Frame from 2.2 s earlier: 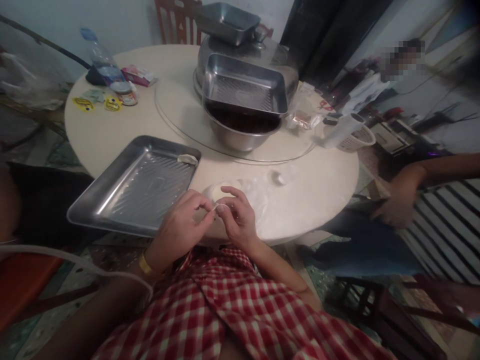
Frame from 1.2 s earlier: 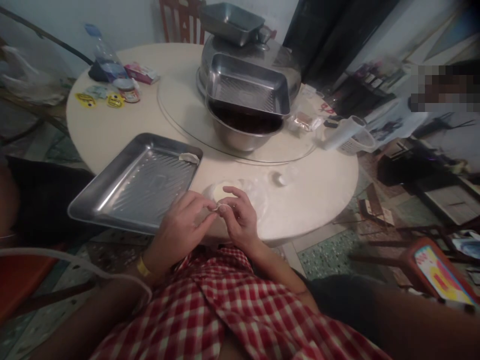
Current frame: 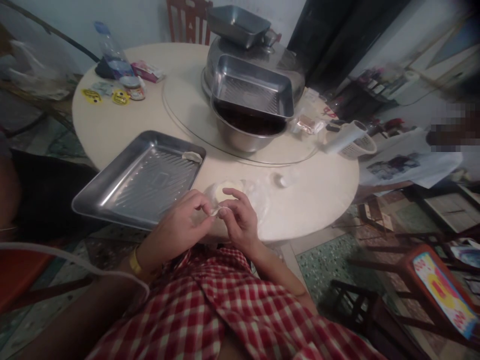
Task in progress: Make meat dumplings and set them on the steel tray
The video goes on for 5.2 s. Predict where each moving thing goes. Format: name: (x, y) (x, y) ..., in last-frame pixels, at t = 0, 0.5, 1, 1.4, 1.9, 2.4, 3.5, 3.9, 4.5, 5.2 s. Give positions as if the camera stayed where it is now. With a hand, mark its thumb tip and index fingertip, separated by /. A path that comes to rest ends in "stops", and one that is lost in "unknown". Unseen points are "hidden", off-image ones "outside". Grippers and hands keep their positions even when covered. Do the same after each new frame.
folded meat dumpling: (215, 212) (215, 212) (213, 211) (215, 212) (214, 221) (214, 221) (210, 221) (209, 216) (210, 217) (189, 227)
left hand: (210, 214)/(208, 216) (210, 213)/(211, 217) (213, 217)/(215, 204) (211, 211)/(212, 209) (209, 221)/(212, 214) (206, 222)/(209, 220) (203, 219)/(206, 223) (202, 221)/(203, 216) (204, 221)/(206, 216) (197, 221)/(196, 223)
right hand: (223, 209)/(219, 212) (224, 207)/(219, 211) (226, 209)/(222, 210) (225, 211)/(219, 208) (227, 227)/(219, 221) (225, 227)/(221, 214) (215, 225)/(211, 208) (218, 218)/(214, 205) (216, 221)/(211, 206) (220, 222)/(215, 207)

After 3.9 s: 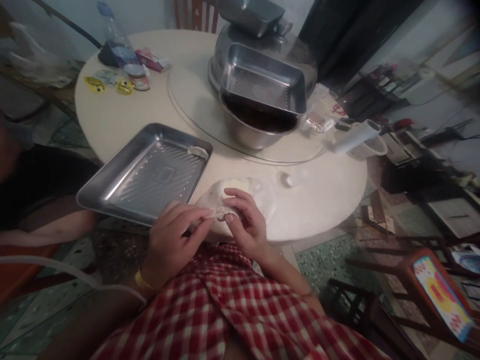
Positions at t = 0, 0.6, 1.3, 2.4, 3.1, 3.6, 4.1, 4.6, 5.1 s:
folded meat dumpling: (217, 215) (219, 216) (197, 226) (213, 221) (217, 211) (222, 198) (229, 204) (229, 209) (230, 205)
left hand: (210, 219)/(212, 215) (213, 220)/(215, 215) (205, 220)/(205, 223) (213, 224)/(212, 212) (215, 215)/(225, 204) (218, 193)/(214, 191) (228, 203)/(222, 202) (226, 211)/(229, 211) (227, 206)/(227, 206)
right hand: (227, 218)/(223, 204) (225, 221)/(221, 206) (229, 222)/(226, 207) (224, 223)/(220, 204) (224, 219)/(211, 180) (240, 209)/(236, 195) (244, 203)/(238, 202) (242, 204)/(241, 205) (244, 209)/(236, 207)

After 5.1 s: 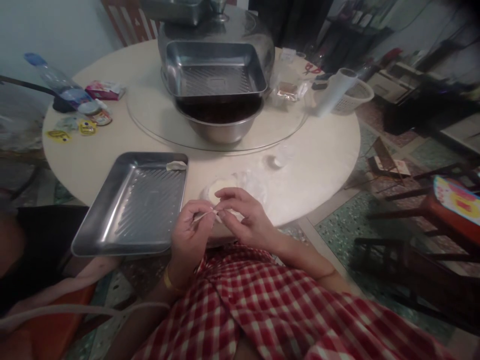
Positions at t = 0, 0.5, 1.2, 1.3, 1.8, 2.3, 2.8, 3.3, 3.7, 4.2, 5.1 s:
folded meat dumpling: (210, 212) (211, 212) (213, 212) (215, 211) (217, 213) (218, 211) (219, 213) (221, 214) (222, 213) stops
left hand: (210, 213)/(210, 214) (208, 211)/(211, 211) (207, 210)/(211, 206) (208, 210)/(211, 207) (216, 213)/(212, 206) (215, 212)/(214, 212) (215, 212)/(214, 212) (223, 217)/(223, 215) (222, 214)/(224, 213) (223, 210)/(222, 210) (227, 212)/(227, 212)
right hand: (223, 213)/(214, 213) (218, 217)/(215, 214) (235, 213)/(226, 203) (234, 215)/(228, 205) (231, 216)/(229, 208) (233, 212)/(229, 211) (232, 213)/(228, 210) (234, 207)/(231, 210) (232, 211)/(230, 211) (232, 211)/(229, 212) (237, 214)/(231, 213)

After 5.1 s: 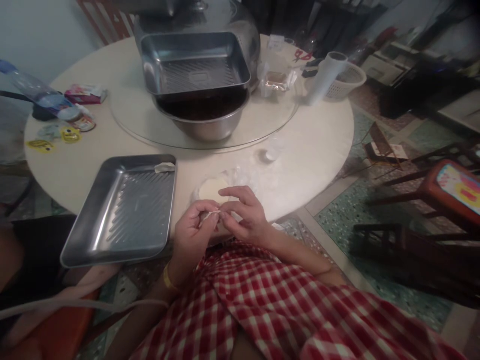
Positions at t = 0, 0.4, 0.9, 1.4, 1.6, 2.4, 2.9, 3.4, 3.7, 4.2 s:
folded meat dumpling: (212, 214) (213, 212) (214, 213) (215, 215) (220, 215) (211, 223) (203, 215) (163, 210) (159, 182) (166, 177)
left hand: (216, 213)/(216, 213) (216, 210)/(214, 207) (216, 209)/(213, 203) (215, 208)/(215, 206) (215, 208)/(219, 206) (192, 202)/(208, 187) (201, 213)/(206, 199) (161, 206)/(164, 201) (156, 177)/(157, 176) (163, 175)/(165, 174)
right hand: (224, 214)/(219, 214) (224, 210)/(219, 211) (226, 210)/(222, 208) (221, 219)/(220, 195) (219, 216)/(212, 196) (207, 223)/(199, 215) (203, 217)/(196, 204) (186, 221)/(177, 201) (214, 203)/(206, 192) (234, 192)/(227, 182)

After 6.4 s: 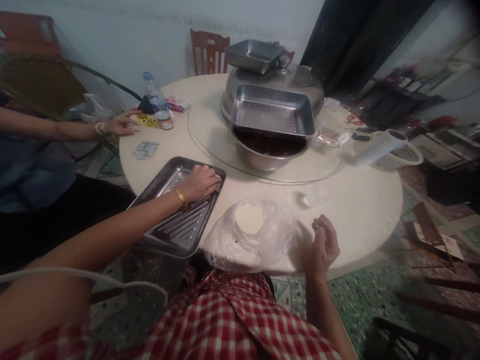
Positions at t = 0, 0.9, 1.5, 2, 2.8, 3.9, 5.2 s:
left hand: (217, 184)/(217, 182) (219, 184)/(218, 184) (202, 185)/(199, 189) (199, 187)/(197, 190) (212, 182)/(212, 181) (219, 188)/(216, 187) (201, 184)/(197, 187)

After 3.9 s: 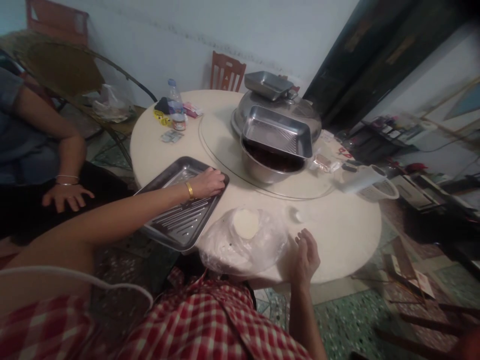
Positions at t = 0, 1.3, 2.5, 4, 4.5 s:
round dumpling wrapper: (245, 223) (245, 223) (245, 223) (243, 216) (246, 211)
left hand: (221, 192)/(219, 190) (205, 186)/(200, 188) (251, 236)/(246, 234) (246, 232)/(243, 230) (249, 217)/(252, 217)
right hand: (303, 239)/(301, 233) (302, 240)/(300, 233) (260, 238)/(257, 232) (251, 225)/(249, 226) (253, 211)/(252, 212)

